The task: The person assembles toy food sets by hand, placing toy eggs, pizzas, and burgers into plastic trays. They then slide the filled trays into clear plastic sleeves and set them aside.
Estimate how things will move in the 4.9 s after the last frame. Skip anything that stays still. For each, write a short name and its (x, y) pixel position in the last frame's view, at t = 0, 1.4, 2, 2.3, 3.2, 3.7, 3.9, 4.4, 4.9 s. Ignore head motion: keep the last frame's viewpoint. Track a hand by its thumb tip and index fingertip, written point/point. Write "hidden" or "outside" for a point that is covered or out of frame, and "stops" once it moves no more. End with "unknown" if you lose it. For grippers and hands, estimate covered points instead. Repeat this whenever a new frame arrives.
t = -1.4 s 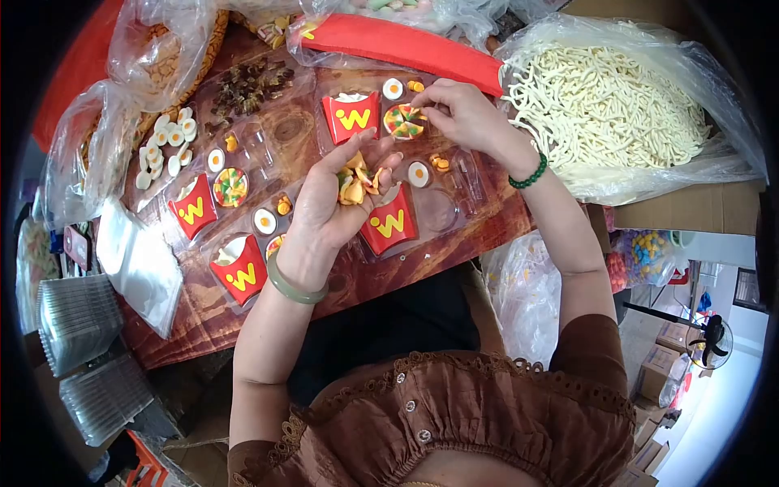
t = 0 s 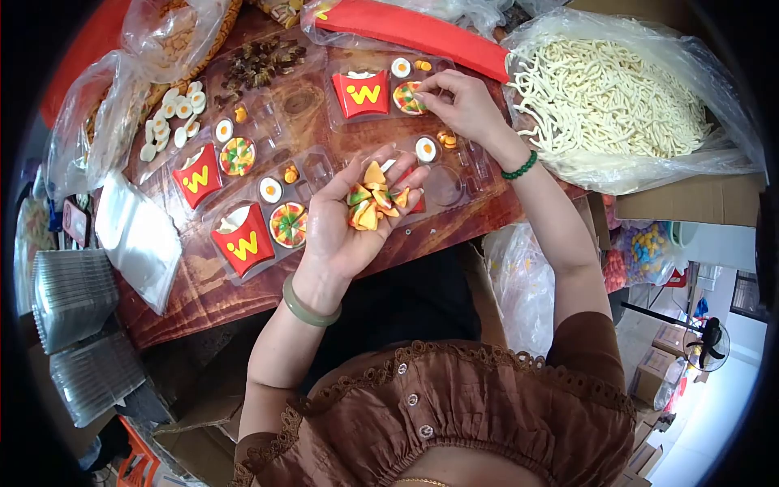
handful of toy pizza slices: (375, 198) (406, 243) (416, 248) (419, 249) (394, 248) (398, 254) (399, 254) (399, 252) (409, 249)
toy pizza slice: hidden hidden hidden (447, 230) (434, 171) (431, 177) stops
left hand: (356, 158)/(391, 149) (396, 203)/(421, 192) (401, 204)/(434, 186) (403, 205)/(436, 183) (377, 207)/(405, 187) (389, 209)/(420, 198) (389, 210)/(417, 198) (391, 210)/(417, 197) (393, 205)/(422, 190)
right hand: (420, 102)/(420, 93) (443, 176)/(444, 168) (516, 260)/(515, 249) (456, 240)/(456, 232) (439, 194)/(436, 183) (455, 198)/(446, 184) (451, 195)/(447, 185) (437, 194)/(443, 186) (437, 236)/(433, 227)

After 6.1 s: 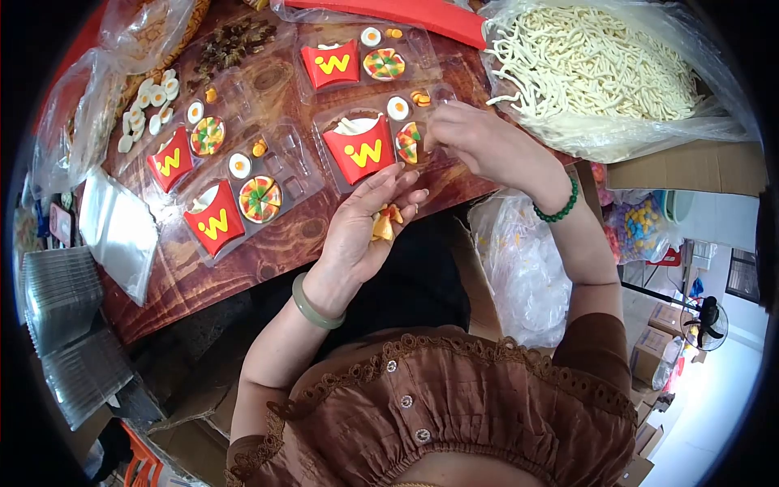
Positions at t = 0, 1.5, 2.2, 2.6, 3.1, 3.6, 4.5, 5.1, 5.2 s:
handful of toy pizza slices: (386, 222) (399, 261) (440, 256) (400, 235) (385, 217) (395, 215) (381, 209) (138, 153) (77, 146)
toy pizza slice: hidden hidden (462, 215) (438, 144) (430, 145) hidden hidden hidden hidden
toy pizza slice: hidden hidden hidden hidden hidden (411, 196) (420, 138) (348, 160) (361, 161)
left hand: (390, 179)/(401, 167) (398, 215)/(421, 215) (439, 201)/(472, 200) (404, 187)/(431, 181) (380, 171)/(407, 163) (375, 154)/(419, 148) (364, 153)/(401, 144) (117, 141)/(127, 133) (61, 137)/(69, 125)
right hand: (447, 141)/(438, 138) (666, 262)/(676, 262) (485, 216)/(480, 197) (458, 150)/(449, 138) (445, 146)/(439, 138) (429, 196)/(423, 184) (429, 148)/(423, 128) (316, 182)/(307, 156) (329, 181)/(322, 160)

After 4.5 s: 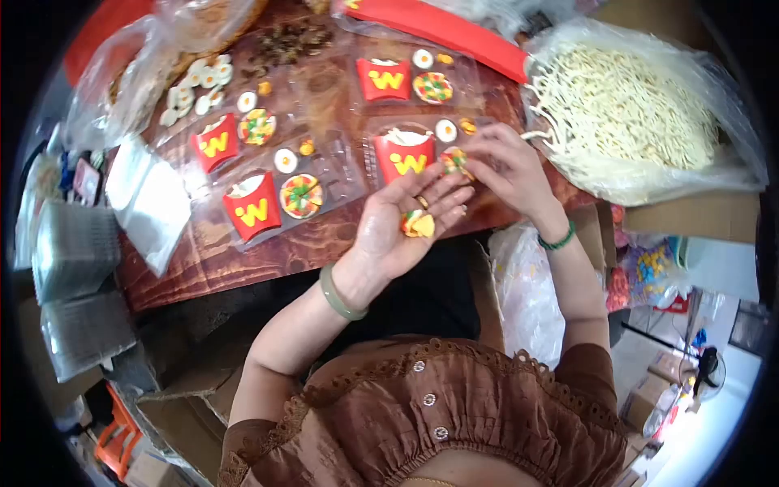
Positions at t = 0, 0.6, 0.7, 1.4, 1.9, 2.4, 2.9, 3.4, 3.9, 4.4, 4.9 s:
handful of toy pizza slices: (417, 223) (191, 128) (123, 107) hidden hidden hidden hidden hidden hidden hidden hidden
toy pizza slice: (461, 163) (407, 174) (416, 177) (428, 145) hidden hidden hidden hidden hidden hidden hidden
small toy burger: hidden hidden hidden hidden hidden hidden hidden hidden hidden (368, 143) (459, 73)
small toy burger: hidden hidden hidden hidden hidden hidden hidden hidden outside (339, 78) (380, 196)
left hand: (410, 169)/(444, 167) (170, 112)/(183, 106) (108, 94)/(117, 85) (137, 18)/(138, 10) outside outside outside outside outside (387, 152)/(385, 166) (397, 158)/(422, 155)
right hand: (468, 173)/(465, 155) (373, 189)/(370, 165) (382, 190)/(380, 170) (405, 153)/(400, 137) (392, 87)/(382, 72) (385, 80)/(374, 70) (446, 144)/(439, 127) (466, 139)/(461, 124) (423, 18)/(413, 4) (386, 142)/(377, 132) (462, 70)/(467, 67)

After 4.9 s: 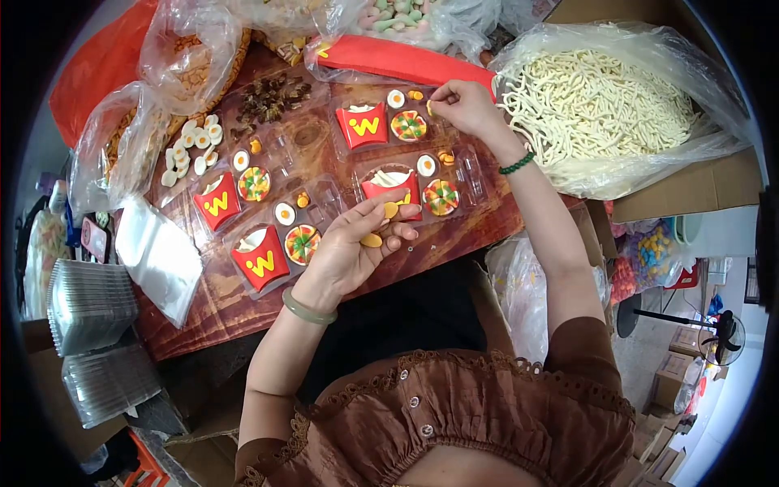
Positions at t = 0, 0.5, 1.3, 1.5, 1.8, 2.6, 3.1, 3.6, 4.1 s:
small toy burger: (391, 209) (395, 203) (453, 170) (452, 174) hidden hidden hidden hidden (454, 174)
small toy burger: hidden hidden hidden (401, 237) (402, 237) (258, 160) stops
small toy burger: (371, 240) (378, 232) (399, 250) (396, 248) (394, 248) (265, 242) (253, 247) (267, 248) (314, 217)
left hand: (381, 204)/(404, 196) (378, 195)/(399, 187) (398, 219)/(420, 215) (394, 217)/(415, 210) (375, 212)/(408, 204) (245, 225)/(262, 204) (221, 232)/(244, 207) (227, 237)/(261, 215) (286, 266)/(296, 245)
right hand: (432, 105)/(436, 101) (416, 131)/(412, 124) (452, 175)/(458, 170) (455, 172)/(459, 167) (411, 231)/(403, 222) (257, 160)/(261, 151) (237, 203)/(236, 194) (275, 241)/(262, 233) (312, 212)/(312, 205)

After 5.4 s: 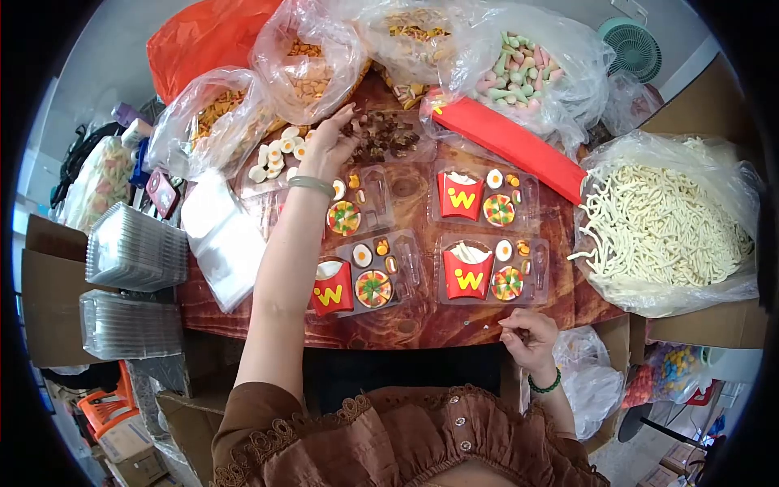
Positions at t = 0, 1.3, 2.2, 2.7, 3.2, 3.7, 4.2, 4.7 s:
handful of brown toy cola bottles: (358, 131) (382, 279) (383, 331) (378, 329) (375, 328) (376, 323) (374, 321) (372, 310)
brown toy cola bottle: hidden (389, 262) (402, 277) (408, 285) (400, 291) (397, 288) hidden hidden
left hand: (351, 111)/(356, 105) (373, 256)/(383, 245) (378, 310)/(388, 297) (371, 311)/(382, 298) (367, 310)/(380, 297) (359, 304)/(382, 292) (357, 303)/(378, 283) (355, 293)/(369, 270)
right hand: (501, 334)/(503, 324) (394, 269)/(389, 260) (430, 246)/(431, 241) (407, 286)/(413, 278) (402, 288)/(400, 279) (405, 292)/(401, 281) (390, 328)/(384, 316) (382, 304)/(380, 299)

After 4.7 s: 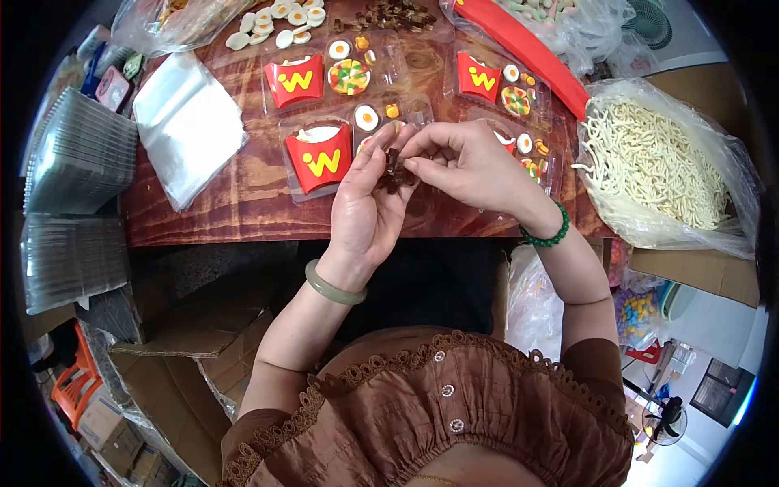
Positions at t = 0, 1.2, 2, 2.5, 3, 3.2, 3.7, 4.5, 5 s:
handful of brown toy cola bottles: (394, 174) (353, 135) (373, 133) (466, 176) (519, 204) (530, 205) (516, 219) (520, 235) (520, 235)
brown toy cola bottle: (397, 161) (384, 78) stops
brown toy cola bottle: hidden hidden hidden (482, 145) (529, 191) (542, 193) stops
left hand: (377, 147)/(393, 125) (336, 114)/(353, 98) (351, 106)/(381, 89) (461, 148)/(485, 142) (523, 182)/(532, 172) (534, 186)/(541, 177) (529, 200)/(534, 194) (533, 215)/(536, 200) (538, 219)/(536, 201)
right hand: (413, 163)/(408, 159) (387, 71)/(387, 65) (399, 111)/(384, 96) (489, 156)/(485, 142) (543, 198)/(536, 186) (557, 197)/(554, 190) (554, 190)/(554, 184) (545, 192)/(543, 185) (552, 190)/(550, 186)

